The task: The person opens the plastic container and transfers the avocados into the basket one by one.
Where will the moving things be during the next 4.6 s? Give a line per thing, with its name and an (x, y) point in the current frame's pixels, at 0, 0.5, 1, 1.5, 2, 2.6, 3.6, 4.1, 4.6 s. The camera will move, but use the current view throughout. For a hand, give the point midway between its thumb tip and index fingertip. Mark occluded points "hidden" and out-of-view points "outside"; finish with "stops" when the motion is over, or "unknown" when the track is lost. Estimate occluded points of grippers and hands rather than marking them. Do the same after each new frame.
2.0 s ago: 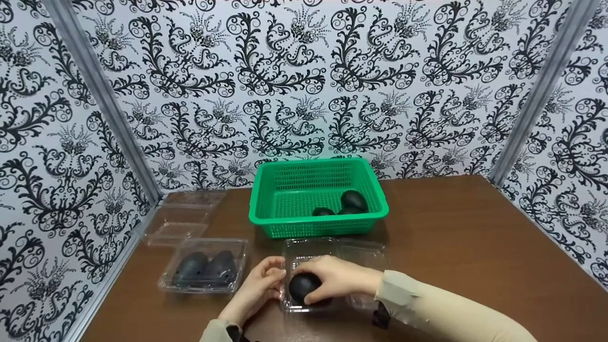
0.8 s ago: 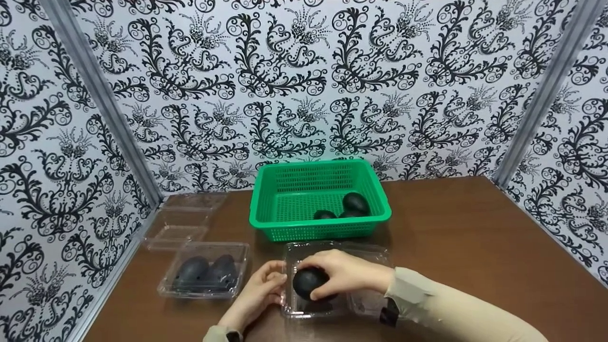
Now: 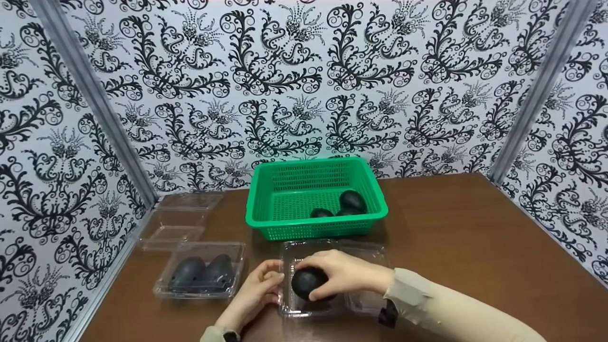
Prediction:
dark avocado: (309, 283) (309, 279) (313, 266) (317, 252) (323, 232) (323, 207) (333, 186) stops
right hand: (305, 285) (304, 281) (307, 265) (310, 252) (317, 232) (318, 206) (327, 184) stops

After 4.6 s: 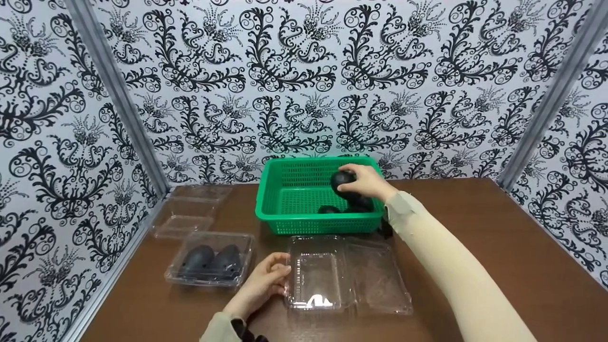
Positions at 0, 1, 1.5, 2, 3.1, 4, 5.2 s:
dark avocado: (344, 184) (342, 189) (342, 191) (341, 192) (337, 193) (334, 194) (331, 200)
right hand: (340, 180) (340, 187) (341, 189) (340, 189) (336, 190) (335, 189) (336, 196)

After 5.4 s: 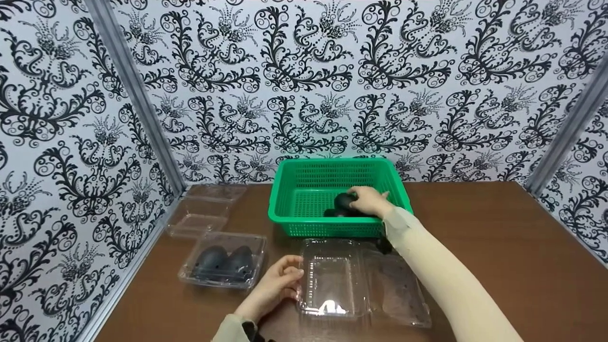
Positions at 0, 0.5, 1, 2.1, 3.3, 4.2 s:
empty clear clamshell container: (362, 281) (362, 281) (362, 281) (365, 284) (413, 278) (464, 269)
left hand: (306, 271) (305, 270) (305, 271) (295, 284) (186, 255) (195, 260)
right hand: (351, 200) (358, 202) (358, 272) (363, 301) (413, 292) (465, 279)

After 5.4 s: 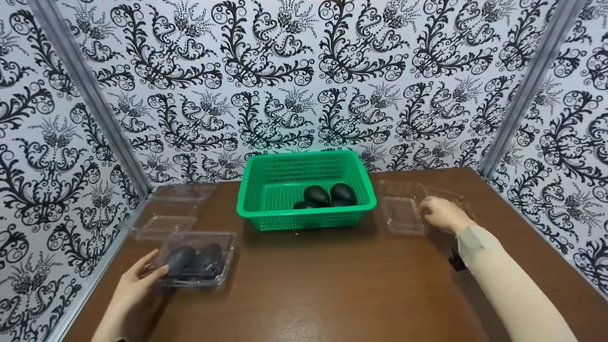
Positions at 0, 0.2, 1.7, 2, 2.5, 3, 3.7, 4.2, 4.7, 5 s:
clear clamshell container with two avocados: (195, 259) (195, 259) (195, 259) (193, 259) (193, 259) (203, 263) (228, 272) (255, 276) (275, 277) (288, 279)
left hand: (162, 261) (162, 261) (163, 262) (163, 262) (164, 261) (172, 266) (195, 276) (222, 279) (244, 282) (257, 284)
right hand: (425, 217) (421, 211) (237, 255) (220, 258) (214, 264) unknown

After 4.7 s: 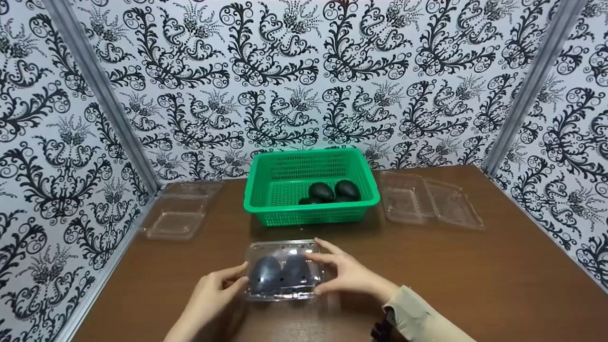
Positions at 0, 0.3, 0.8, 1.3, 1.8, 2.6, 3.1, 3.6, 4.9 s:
clear clamshell container with two avocados: (281, 270) (294, 272) (315, 273) (319, 274) stops
left hand: (251, 274) (264, 275) (284, 278) stops
right hand: (311, 276) (326, 276) (349, 278) (351, 277) (311, 288) (301, 288) (300, 286) unknown

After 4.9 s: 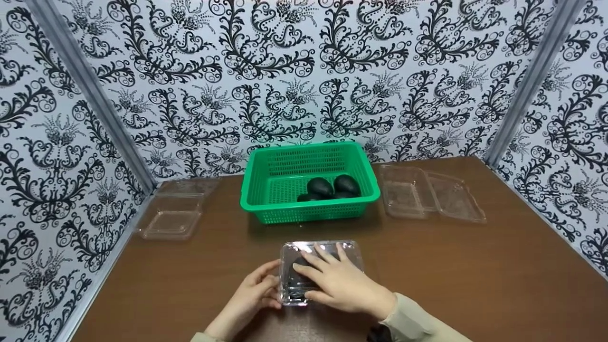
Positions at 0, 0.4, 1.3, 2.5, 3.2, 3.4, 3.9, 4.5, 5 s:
right hand: (300, 283) (301, 283) (338, 285) (339, 283) (341, 276) (339, 275) (335, 255) (335, 230) (344, 218)

